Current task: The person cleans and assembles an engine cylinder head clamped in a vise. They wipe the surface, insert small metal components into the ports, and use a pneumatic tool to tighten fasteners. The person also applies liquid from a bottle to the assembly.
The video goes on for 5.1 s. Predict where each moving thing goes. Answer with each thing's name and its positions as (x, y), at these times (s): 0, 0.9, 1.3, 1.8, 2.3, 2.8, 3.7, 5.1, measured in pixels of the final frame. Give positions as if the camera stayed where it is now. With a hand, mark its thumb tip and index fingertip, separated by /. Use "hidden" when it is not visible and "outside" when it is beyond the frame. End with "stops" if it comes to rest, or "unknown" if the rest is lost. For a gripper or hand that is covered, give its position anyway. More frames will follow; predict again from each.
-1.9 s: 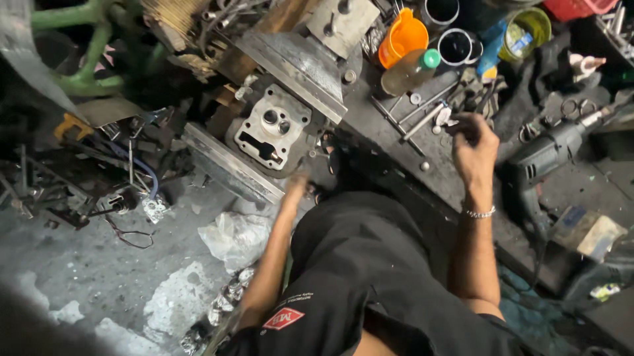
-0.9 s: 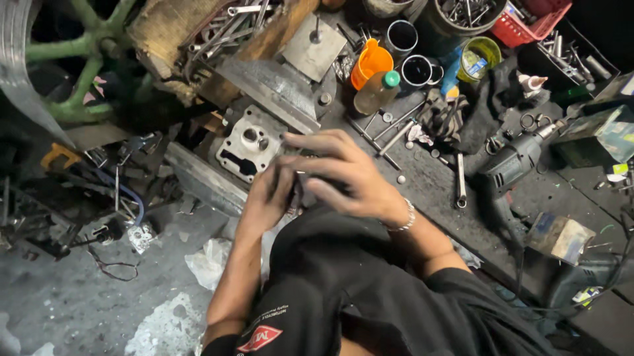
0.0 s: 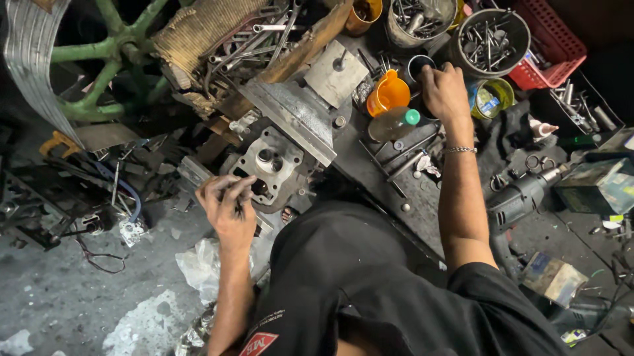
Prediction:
metal engine valve: (239, 207) (234, 209) (232, 211) (232, 213) (232, 216) (231, 213) (405, 199) (389, 175)
left hand: (247, 187)/(251, 180) (249, 186)/(250, 179) (253, 188)/(249, 179) (253, 187)/(251, 181) (253, 189)/(251, 182) (249, 186)/(242, 169) (406, 199)/(411, 193) (403, 176)/(380, 173)
right hand: (424, 68)/(425, 77) (437, 109)/(435, 124) (445, 107)/(442, 122) (447, 107)/(443, 122) (445, 114)/(434, 132) (441, 118)/(438, 137) (470, 193)/(426, 155) (388, 193)/(409, 155)

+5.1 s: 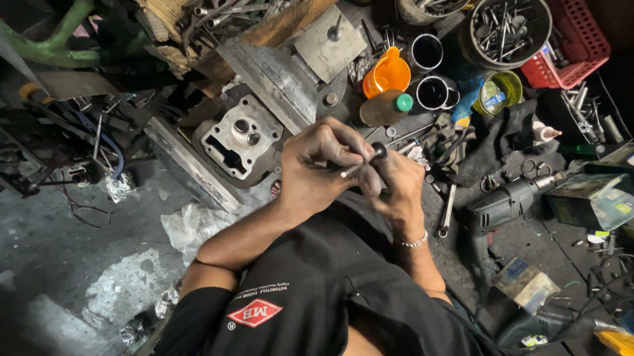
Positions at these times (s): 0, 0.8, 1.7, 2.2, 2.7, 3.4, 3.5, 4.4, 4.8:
metal engine valve: (365, 161) (386, 169) (350, 161) (276, 145) (255, 147) (265, 128) (268, 132) hidden hidden
short black rubber hose: (411, 133) (411, 133) (411, 133) (411, 133) (411, 133) (411, 133) (411, 133) (411, 133) (422, 124)
left hand: (373, 168)/(347, 164) (392, 181)/(365, 170) (340, 195)/(350, 196) (234, 193)/(238, 199) (200, 197)/(180, 199) (227, 198)/(210, 194) (232, 196)/(214, 193) (296, 177)/(268, 125) (290, 171)/(272, 128)
right hand: (364, 178)/(384, 143) (383, 191)/(416, 151) (359, 182)/(365, 161) (282, 135)/(300, 102) (258, 138)/(254, 129) (286, 147)/(261, 130) (284, 146)/(268, 133) (409, 151)/(408, 128) (419, 142)/(406, 126)

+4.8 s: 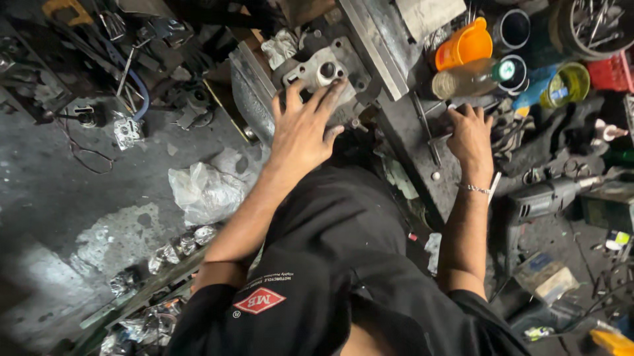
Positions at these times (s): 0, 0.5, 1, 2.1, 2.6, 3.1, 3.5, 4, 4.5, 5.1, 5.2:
plastic bottle with green cap: (471, 79) (471, 79) (471, 79) (471, 79) (471, 79) (471, 79) (471, 79) (471, 79) (471, 79) (411, 140) (388, 146)
short black rubber hose: (483, 109) (479, 108) (365, 128) hidden hidden hidden hidden hidden hidden hidden hidden
left hand: (342, 130)/(342, 78) (343, 126)/(339, 76) (343, 127)/(344, 67) (349, 125)/(343, 53) (338, 127)/(337, 56) (347, 125)/(344, 54) (347, 125)/(352, 55) (347, 124)/(355, 61) (348, 144)/(333, 127) (354, 126)/(346, 105) (352, 127)/(346, 107)
right hand: (455, 135)/(446, 116) (458, 146)/(451, 124) (375, 139)/(372, 129) (339, 124)/(335, 116) (339, 119)/(337, 104) (339, 122)/(339, 108) (337, 122)/(332, 109) (340, 119)/(336, 117) (463, 105)/(519, 98) (417, 148)/(419, 119) (386, 152)/(389, 128)

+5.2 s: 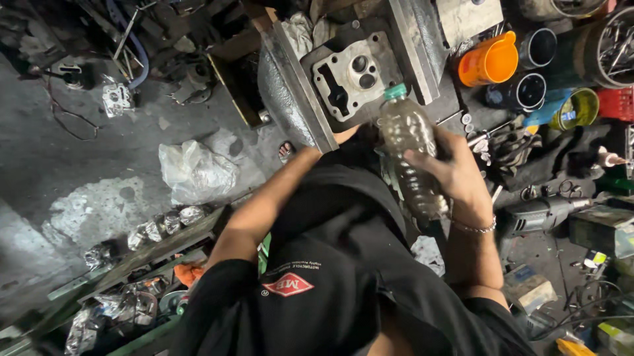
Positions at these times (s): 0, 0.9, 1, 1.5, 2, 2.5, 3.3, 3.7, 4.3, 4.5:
metal engine valve: (367, 81) (374, 78) (373, 79) (375, 83) (366, 89) (353, 86) (360, 88) (362, 88) (361, 98) (363, 100)
plastic bottle with green cap: (413, 153) (413, 140) (408, 146) (556, 110) (490, 104) stops
left hand: (366, 127)/(361, 105) (365, 129)/(363, 110) (365, 129)/(363, 110) (372, 120)/(369, 101) (360, 125)/(359, 105) (364, 123)/(359, 110) (360, 125)/(357, 117) (358, 122)/(356, 116) stops
right hand: (412, 159)/(414, 135) (415, 138)/(413, 113) (411, 147)/(404, 115) (532, 121)/(619, 128) (486, 134)/(521, 136) (350, 122)/(348, 107) (355, 118)/(343, 113) (345, 131)/(339, 129) (351, 132)/(343, 135) (348, 136)/(342, 137)

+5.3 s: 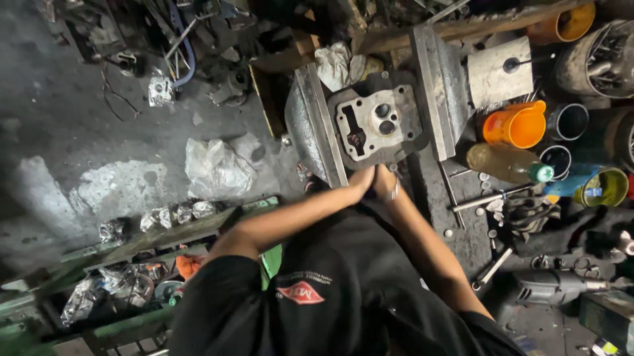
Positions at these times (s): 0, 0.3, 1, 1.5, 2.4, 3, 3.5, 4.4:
metal engine valve: (386, 128) (390, 122) (385, 124) (385, 120) (388, 116) (385, 119) (388, 117) (389, 92)
left hand: (375, 157)/(378, 147) (377, 154)/(376, 145) (377, 143)/(373, 132) (377, 151)/(379, 143) (376, 150)/(376, 144) (374, 144)/(375, 141) (380, 138)/(377, 132) (344, 162)/(348, 160)
right hand: (366, 161)/(359, 160) (361, 165)/(357, 161) (379, 154)/(373, 146) (375, 143)/(362, 137) (366, 153)/(362, 143) (378, 149)/(369, 143) (382, 141)/(371, 135) (390, 149)/(393, 142)

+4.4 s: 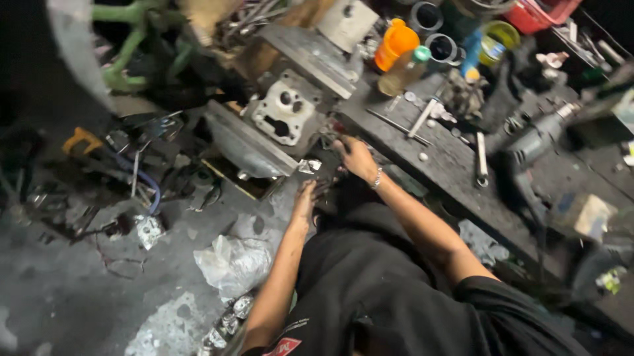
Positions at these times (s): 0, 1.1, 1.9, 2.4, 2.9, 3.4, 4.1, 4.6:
dark gray power drill: (530, 146) (590, 169) (424, 219) (345, 176) (345, 175) (347, 174) stops
left hand: (314, 180)/(318, 177) (455, 175)/(458, 173) (445, 225)/(424, 191) (347, 158)/(332, 151) (347, 156)/(337, 147) (348, 157)/(340, 148) stops
right hand: (336, 143)/(336, 137) (567, 187)/(601, 166) (437, 227)/(430, 239) (359, 189)/(358, 195) (362, 185)/(368, 188) (360, 182)/(364, 186) (357, 178)/(359, 175) (349, 188)/(361, 168)

